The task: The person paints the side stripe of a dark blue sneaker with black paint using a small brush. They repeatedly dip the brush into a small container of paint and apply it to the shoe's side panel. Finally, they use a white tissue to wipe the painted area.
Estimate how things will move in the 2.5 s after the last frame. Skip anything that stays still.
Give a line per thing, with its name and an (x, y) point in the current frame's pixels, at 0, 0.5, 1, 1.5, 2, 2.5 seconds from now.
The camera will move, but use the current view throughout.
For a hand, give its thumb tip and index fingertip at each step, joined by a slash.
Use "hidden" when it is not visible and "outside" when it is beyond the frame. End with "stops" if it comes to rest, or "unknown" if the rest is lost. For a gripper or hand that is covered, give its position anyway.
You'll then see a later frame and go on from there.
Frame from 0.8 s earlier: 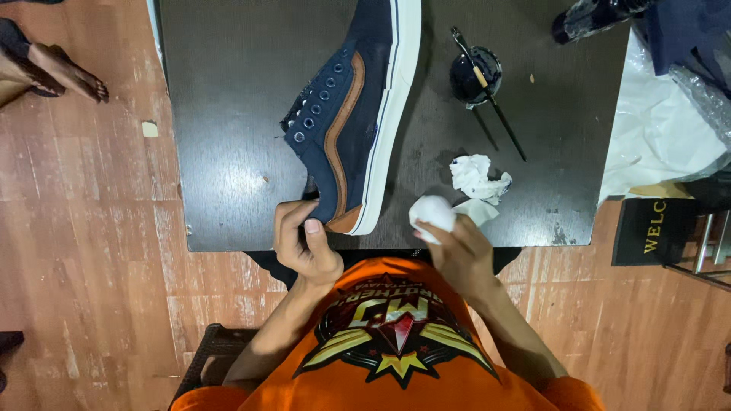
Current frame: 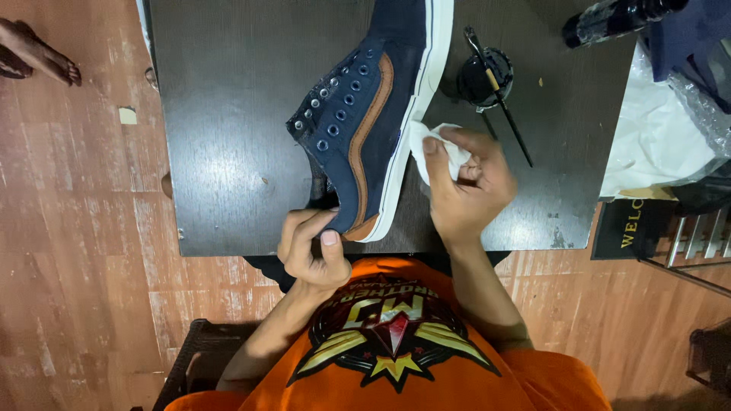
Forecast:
white tissue: (439, 151) (432, 145) (429, 145) (426, 149) (412, 164) (451, 199)
right hand: (430, 138)/(445, 136) (410, 134)/(420, 129) (406, 128)/(405, 124) (406, 139)/(399, 134) (399, 155)/(389, 153) (488, 167)/(481, 167)

